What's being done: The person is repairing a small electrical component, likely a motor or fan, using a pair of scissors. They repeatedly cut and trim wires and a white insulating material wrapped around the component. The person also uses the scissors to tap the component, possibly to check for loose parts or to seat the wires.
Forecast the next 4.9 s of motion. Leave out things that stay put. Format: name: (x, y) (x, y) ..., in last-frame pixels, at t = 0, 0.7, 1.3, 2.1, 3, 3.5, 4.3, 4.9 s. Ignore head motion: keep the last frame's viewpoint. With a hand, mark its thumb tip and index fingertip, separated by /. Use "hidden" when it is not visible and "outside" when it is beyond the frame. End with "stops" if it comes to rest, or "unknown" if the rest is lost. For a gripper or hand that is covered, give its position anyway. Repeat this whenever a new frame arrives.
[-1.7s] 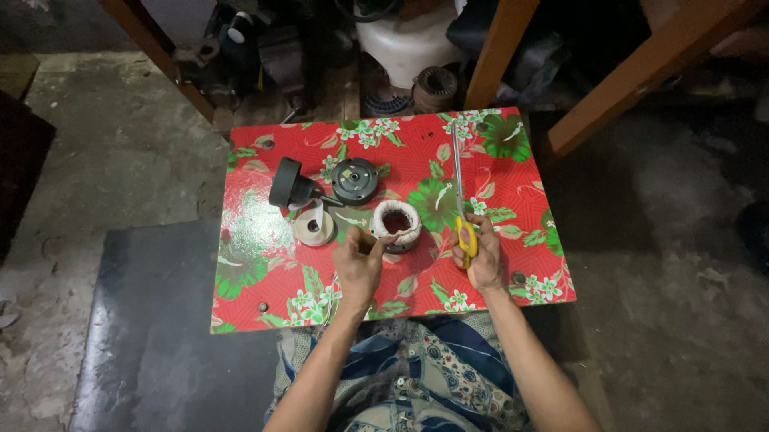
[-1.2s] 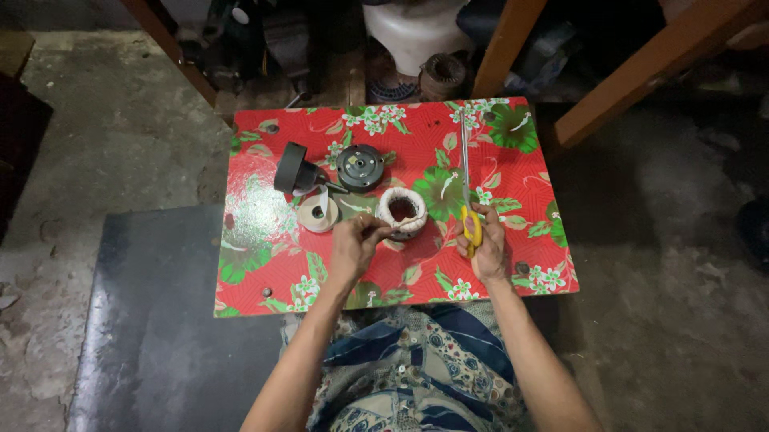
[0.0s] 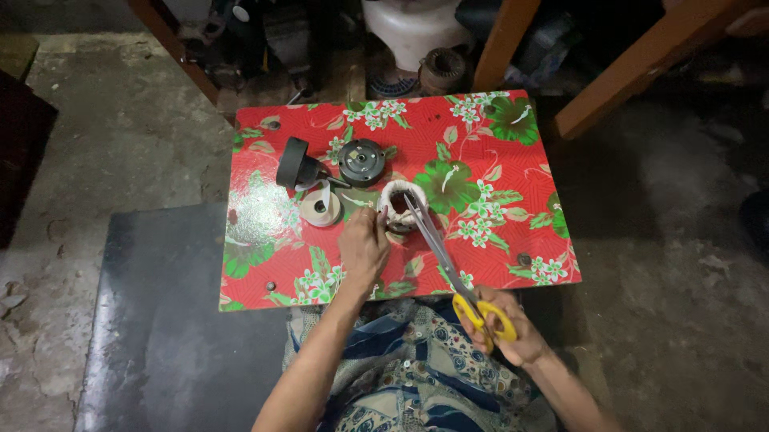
yellow-handled scissors: (457, 281) (446, 302) (436, 290) (424, 278) (418, 267) (418, 267) (500, 239) (451, 227)
right hand: (493, 315)/(463, 311) (493, 326)/(455, 329) (474, 310)/(437, 314) (464, 301)/(428, 303) (452, 285)/(413, 282) (439, 288)/(421, 287) (511, 280)/(517, 262) (442, 263)/(487, 236)

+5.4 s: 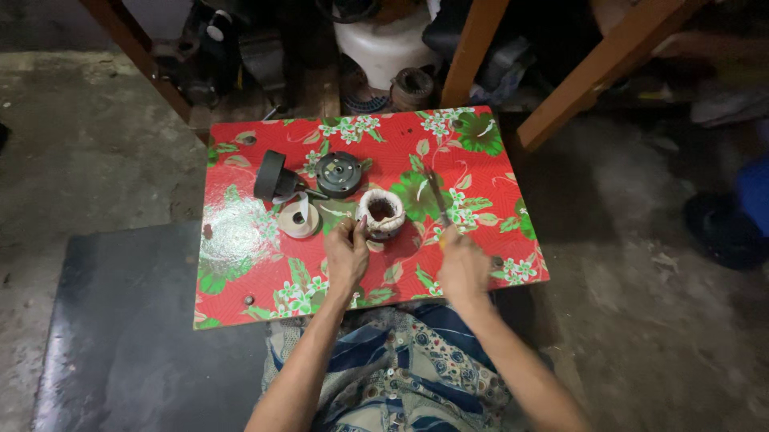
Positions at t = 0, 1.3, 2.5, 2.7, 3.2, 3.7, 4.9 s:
yellow-handled scissors: (442, 214) (435, 224) (453, 260) (432, 298) (432, 313) (429, 311) (408, 290)
right hand: (450, 253)/(456, 238) (448, 255)/(455, 234) (451, 309)/(442, 270) (449, 355)/(431, 304) (453, 362)/(425, 325) (446, 351)/(426, 324) (422, 312)/(415, 316)

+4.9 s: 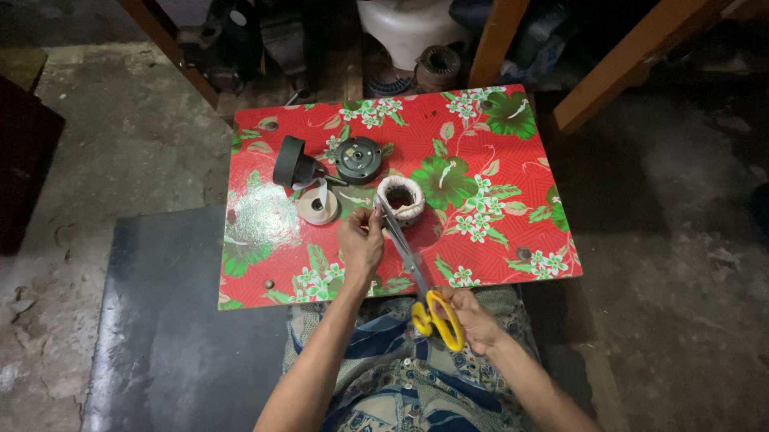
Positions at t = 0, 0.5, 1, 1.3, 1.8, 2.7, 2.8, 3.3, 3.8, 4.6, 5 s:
yellow-handled scissors: (422, 283) (424, 284) (423, 267) (418, 262) (416, 261) (414, 261) (413, 259) (412, 259) (410, 258) (410, 257) (412, 251)
right hand: (436, 307)/(429, 310) (439, 299)/(411, 302) (441, 276)/(411, 284) (434, 267)/(406, 280) (431, 275)/(412, 276) (428, 267)/(408, 277) (424, 271)/(408, 277) (423, 270)/(404, 287) (419, 270)/(407, 285) (419, 275)/(416, 276) (419, 263)/(413, 273)

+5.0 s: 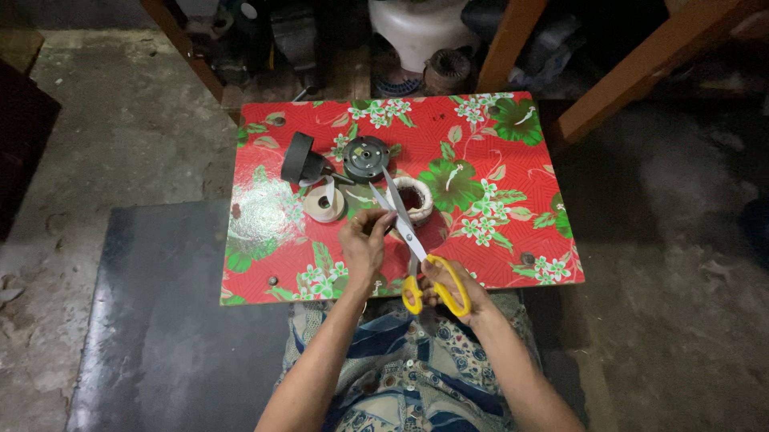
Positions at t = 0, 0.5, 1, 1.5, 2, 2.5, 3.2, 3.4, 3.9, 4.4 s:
left hand: (388, 214)/(388, 213) (399, 222)/(393, 208) (390, 212)/(387, 215) (391, 209)/(382, 220) (387, 210)/(383, 227) stops
right hand: (425, 263)/(418, 273) (421, 264)/(407, 269) (425, 277)/(406, 269) (435, 263)/(412, 270) (439, 260)/(410, 268) (442, 261)/(403, 271) (434, 266)/(412, 277) (436, 260)/(410, 272) (437, 265)/(417, 275) (431, 260)/(409, 273)

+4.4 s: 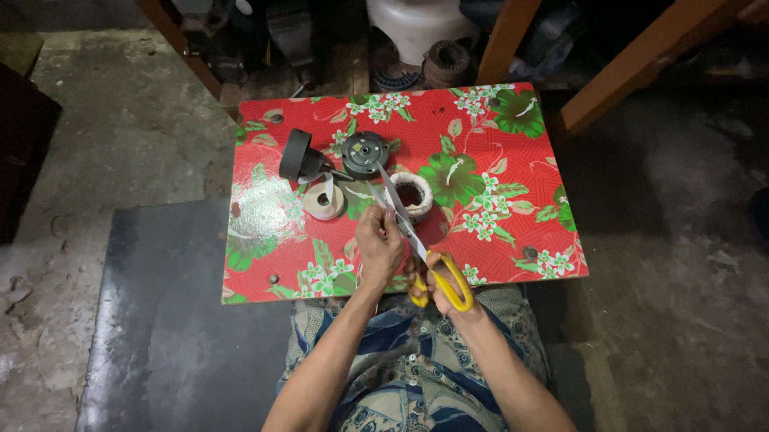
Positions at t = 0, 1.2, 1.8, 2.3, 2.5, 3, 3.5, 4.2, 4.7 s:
yellow-handled scissors: (419, 248) (421, 248) (421, 247) (418, 245) (418, 244) (418, 243) (459, 243) (472, 217) (463, 194)
left hand: (390, 212)/(388, 222) (391, 211)/(387, 223) (391, 210)/(388, 224) (390, 211)/(387, 224) (392, 212)/(389, 224) (391, 215)/(389, 225) (353, 198)/(352, 198) (402, 215)/(397, 208) (402, 209)/(392, 211)
right hand: (433, 255)/(412, 268) (447, 265)/(432, 267) (434, 257)/(426, 265) (438, 257)/(429, 268) (436, 253)/(422, 261) (434, 253)/(423, 261) (459, 258)/(444, 257) (461, 236)/(479, 216) (427, 219)/(433, 191)

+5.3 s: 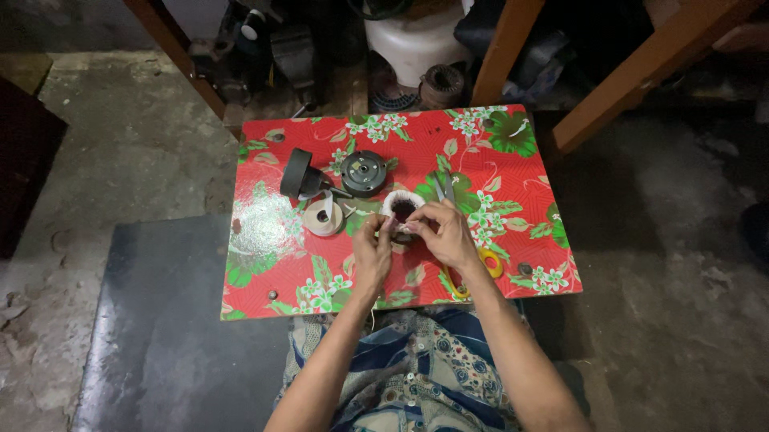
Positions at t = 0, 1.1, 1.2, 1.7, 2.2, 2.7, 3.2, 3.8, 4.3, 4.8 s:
left hand: (392, 220)/(393, 224) (393, 223)/(390, 227) (394, 222)/(390, 228) (393, 222)/(388, 228) (396, 224)/(395, 214) (399, 229)/(395, 227) (395, 222)/(390, 223) (395, 221)/(390, 226) (395, 223)/(390, 228) (399, 231)/(394, 207)
right hand: (410, 225)/(411, 220) (408, 220)/(415, 220) (409, 219)/(417, 220) (409, 219)/(414, 219) (411, 232)/(414, 218) (410, 227)/(410, 221) (408, 217)/(413, 220) (410, 220)/(416, 221) (414, 225)/(418, 225) (446, 237)/(457, 222)

